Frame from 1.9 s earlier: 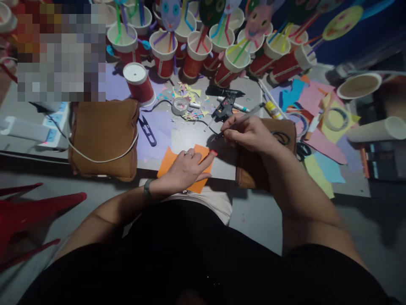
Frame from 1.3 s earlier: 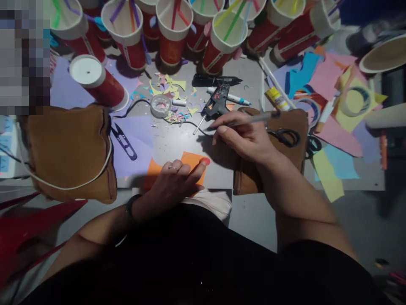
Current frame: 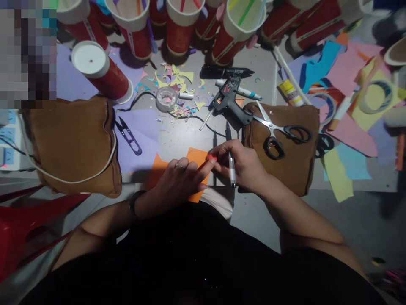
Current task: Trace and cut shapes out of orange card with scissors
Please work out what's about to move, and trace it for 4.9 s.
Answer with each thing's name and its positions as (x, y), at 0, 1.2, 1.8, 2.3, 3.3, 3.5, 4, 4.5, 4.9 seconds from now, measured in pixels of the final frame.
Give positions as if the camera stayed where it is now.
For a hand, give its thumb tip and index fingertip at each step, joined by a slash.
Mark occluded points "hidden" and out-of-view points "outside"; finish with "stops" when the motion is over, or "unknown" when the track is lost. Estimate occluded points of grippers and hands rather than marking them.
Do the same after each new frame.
clear pen with black ends: (231, 158) (206, 131) (210, 129) (215, 131) (237, 167) (229, 166) (229, 165) (244, 166) (257, 123)
right hand: (212, 163)/(218, 157) (196, 145)/(205, 149) (200, 141)/(206, 148) (203, 137)/(207, 144) (225, 169)/(230, 154) (222, 169)/(224, 152) (221, 168)/(224, 152) (250, 162)/(239, 150) (237, 135)/(225, 134)

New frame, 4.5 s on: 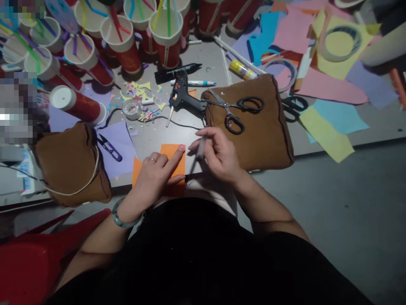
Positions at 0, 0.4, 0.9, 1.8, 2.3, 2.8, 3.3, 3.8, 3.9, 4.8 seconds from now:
clear pen with black ends: (200, 147) (190, 106) (166, 120) (176, 116) (196, 125) (206, 146) (203, 165) (196, 168) (195, 168) (192, 154)
right hand: (202, 141)/(194, 134) (177, 120)/(176, 123) (163, 133)/(170, 138) (172, 129)/(178, 133) (182, 133)/(187, 141) (189, 146)/(191, 149) (189, 163)/(188, 162) (183, 165)/(179, 161) (182, 165)/(179, 161) (183, 153)/(183, 151)

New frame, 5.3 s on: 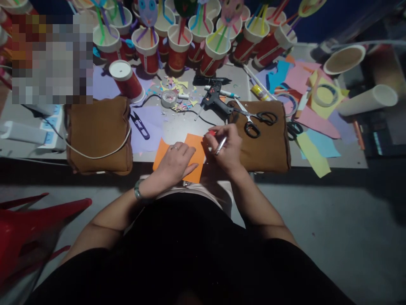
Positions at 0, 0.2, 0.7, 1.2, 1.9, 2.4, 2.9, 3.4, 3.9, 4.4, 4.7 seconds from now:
clear pen with black ends: (224, 140) (238, 144) (220, 146) (218, 145) (218, 144) (232, 154) (246, 147) (237, 118) (223, 120) (217, 119) (218, 120)
small red cap: (212, 133) (220, 138) (205, 142) stops
left hand: (196, 163)/(192, 153) (195, 169)/(192, 157) (196, 171)/(194, 152) (197, 170)/(194, 151) (203, 170)/(203, 142) stops
right hand: (208, 135)/(216, 136) (215, 140)/(229, 140) (203, 148)/(214, 143) (200, 148)/(212, 143) (205, 149)/(211, 144) (221, 157)/(221, 153) (232, 142)/(223, 132) (217, 126)/(218, 124) (213, 126)/(213, 127) (206, 133)/(207, 131) (207, 132)/(207, 132)

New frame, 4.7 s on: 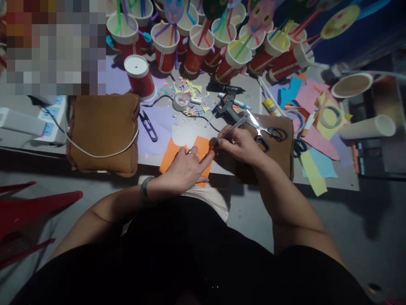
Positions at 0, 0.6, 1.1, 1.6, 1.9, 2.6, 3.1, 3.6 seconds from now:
clear pen with black ends: (231, 131) (239, 143) (240, 158) (232, 171) (224, 174) (222, 176) (242, 163) (243, 134)
right hand: (217, 142)/(218, 142) (225, 145)/(225, 149) (225, 155)/(225, 158) (218, 163)/(217, 164) (212, 164)/(210, 165) (213, 167)/(212, 167) (228, 158)/(227, 158) (224, 137)/(229, 140)

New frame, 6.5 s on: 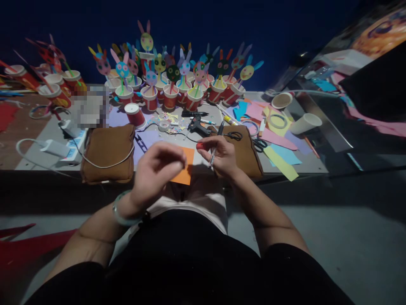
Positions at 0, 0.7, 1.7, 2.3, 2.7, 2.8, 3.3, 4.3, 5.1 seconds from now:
clear pen with black ends: (214, 152) (238, 111) (224, 111) (224, 113) (223, 115) (226, 115) (221, 118) (226, 122) (220, 126)
small red cap: (200, 146) (200, 110) (201, 119) (198, 118) (196, 113) hidden hidden hidden hidden
yellow glue stick: (229, 119) (229, 119) (213, 105) (212, 109) (211, 112) (214, 110) (209, 114) (213, 115) (209, 116)
left hand: (187, 154)/(182, 148) (204, 112)/(199, 111) (207, 122)/(204, 119) (205, 121)/(204, 115) (199, 105)/(199, 112) (194, 102)/(194, 111) (202, 111)/(198, 115) (196, 109)/(193, 115) (198, 110)/(198, 115)
right hand: (198, 150)/(201, 143) (234, 117)/(234, 112) (211, 105)/(217, 97) (208, 108)/(219, 103) (209, 111)/(216, 109) (211, 110)/(219, 109) (206, 116)/(214, 114) (211, 115)/(219, 117) (207, 120)/(214, 119)

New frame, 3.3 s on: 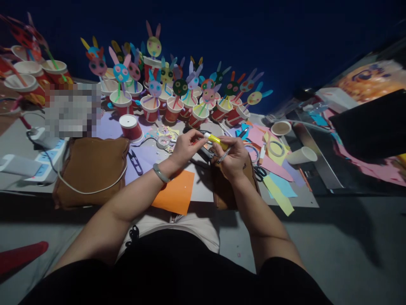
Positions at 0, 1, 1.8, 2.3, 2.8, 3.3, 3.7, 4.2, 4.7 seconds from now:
clear pen with black ends: (230, 150) (234, 155) (228, 158) (227, 160) (225, 157) (227, 160) (238, 161) (227, 159) (218, 159)
yellow glue stick: (216, 141) (220, 143) (215, 143) (215, 146) (230, 149) (230, 150) (218, 151) (207, 155) (203, 156)
left hand: (209, 138)/(204, 139) (202, 134)/(198, 139) (205, 136)/(203, 140) (203, 138)/(201, 140) (210, 150)/(202, 156) (207, 166)/(207, 170) (209, 140)/(207, 148) (204, 133)/(207, 141) (203, 133)/(209, 144)
right hand: (213, 144)/(222, 143) (219, 145)/(227, 147) (214, 149)/(222, 148) (212, 153)/(220, 150) (238, 145)/(233, 149) (239, 150)/(237, 152) (221, 157)/(228, 155) (208, 163)/(213, 158) (205, 164)/(204, 159)

